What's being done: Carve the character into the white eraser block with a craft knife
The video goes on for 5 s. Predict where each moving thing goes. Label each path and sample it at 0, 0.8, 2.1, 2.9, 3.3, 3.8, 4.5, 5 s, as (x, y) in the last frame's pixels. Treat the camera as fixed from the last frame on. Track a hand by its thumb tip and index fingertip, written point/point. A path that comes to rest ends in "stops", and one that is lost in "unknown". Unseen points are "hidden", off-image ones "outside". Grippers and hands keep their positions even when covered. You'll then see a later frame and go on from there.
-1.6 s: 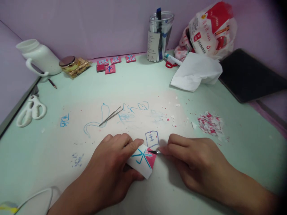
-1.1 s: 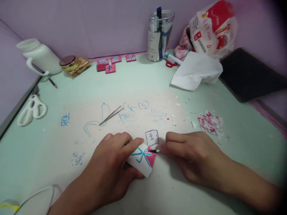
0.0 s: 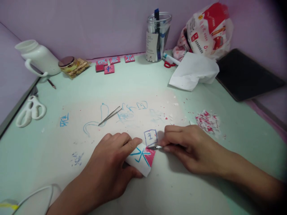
silver craft knife: (160, 148) (158, 149) (158, 152) (158, 152) (159, 153) (161, 150) (158, 147) (155, 152)
left hand: (140, 169)/(144, 144) (140, 168)/(143, 144) (138, 170)/(145, 147) (139, 171)/(144, 148) (141, 171)/(144, 150) (141, 170)/(144, 145) (144, 171)/(140, 144) (144, 172)/(138, 149)
right hand: (171, 148)/(161, 152) (172, 150)/(158, 152) (168, 149)/(156, 154) (171, 150)/(156, 154) (168, 151)/(157, 157) (163, 149)/(160, 152) (161, 145)/(145, 146) (157, 146)/(147, 148)

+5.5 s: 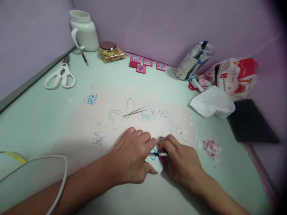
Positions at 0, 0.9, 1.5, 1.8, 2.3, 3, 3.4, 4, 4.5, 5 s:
white and pink eraser block: (155, 159) (158, 154) (162, 154) (161, 152) (158, 152) stops
silver craft knife: (165, 155) (195, 149) (184, 163) (182, 150) (177, 156) (173, 160) (170, 160) (171, 162) (175, 161) (175, 162)
left hand: (155, 170)/(154, 149) (153, 158)/(161, 143) (147, 155)/(167, 148) (156, 162)/(165, 142) (153, 161)/(165, 145) (153, 158)/(166, 146) stops
right hand: (170, 156)/(161, 152) (185, 145)/(178, 142) (170, 160)/(179, 173) (184, 153)/(176, 149) (191, 166)/(175, 157) (187, 175)/(174, 164) (186, 177)/(174, 169) (186, 173)/(177, 173) (191, 176)/(179, 170) (191, 171)/(177, 167)

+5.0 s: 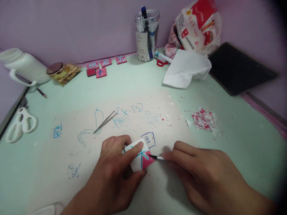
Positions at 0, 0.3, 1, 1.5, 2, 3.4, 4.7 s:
silver craft knife: (162, 158) (161, 156) (159, 152) (159, 153) (159, 155) (160, 158) (161, 157)
right hand: (181, 163)/(166, 164) (178, 159)/(163, 161) (180, 153)/(158, 153) (175, 155)/(158, 153) (174, 156)/(156, 155) (176, 168)/(161, 164) (173, 161)/(165, 166)

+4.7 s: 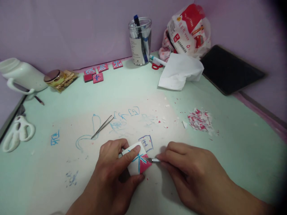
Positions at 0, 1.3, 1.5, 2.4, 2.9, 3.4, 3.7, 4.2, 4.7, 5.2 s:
silver craft knife: (158, 161) (157, 162) (157, 161) (167, 159) (171, 135) (161, 135) stops
metal tweezers: (103, 127) (103, 127) (103, 127) (103, 127) (103, 127) (103, 127) (103, 127) (102, 121) (175, 159) (168, 172)
left hand: (135, 168)/(141, 149) (135, 167)/(141, 149) (135, 168)/(140, 149) (138, 171)/(140, 148) (132, 171)/(139, 146) (131, 169)/(138, 149) (131, 171)/(139, 149) (134, 171)/(138, 149) (138, 174)/(138, 147) (137, 173)/(138, 147)
right hand: (171, 164)/(162, 170) (166, 161)/(158, 166) (164, 160)/(156, 167) (160, 158)/(160, 162) (167, 137)/(160, 132) (194, 116)/(187, 115) (154, 104)/(151, 107) (112, 120)/(106, 121) (164, 165)/(161, 165) (164, 172)/(146, 173)

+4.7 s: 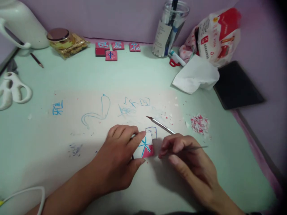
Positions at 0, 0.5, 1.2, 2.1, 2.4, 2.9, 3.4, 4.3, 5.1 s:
metal tweezers: (185, 150) (173, 159) (171, 158) (176, 141) (181, 138) (172, 154) (170, 153) (167, 156) (178, 140)
left hand: (141, 157)/(147, 135) (142, 156)/(147, 135) (142, 156)/(147, 135) (140, 156)/(147, 138) (140, 156)/(146, 136) (141, 156)/(146, 136) (140, 156)/(145, 137) (141, 155)/(146, 139) (148, 161)/(137, 125)
right hand: (173, 154)/(173, 153) (166, 159)/(156, 157) (164, 157)/(154, 155) (164, 141)/(166, 141) (168, 140)/(171, 137) (160, 152)/(154, 151) (162, 151)/(152, 155) (165, 156)/(151, 158) (167, 141)/(167, 141)

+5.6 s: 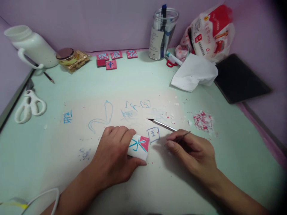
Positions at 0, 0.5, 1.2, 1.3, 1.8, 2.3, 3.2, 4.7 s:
metal tweezers: (179, 138) (178, 140) (170, 137) (165, 133) (155, 105) (149, 103) stops
right hand: (168, 140)/(167, 142) (169, 143)/(168, 143) (163, 141)/(161, 140) (159, 137)/(158, 137) (154, 108)/(154, 103) (140, 132)/(138, 132) (176, 115)/(179, 130) (141, 138)/(139, 139)

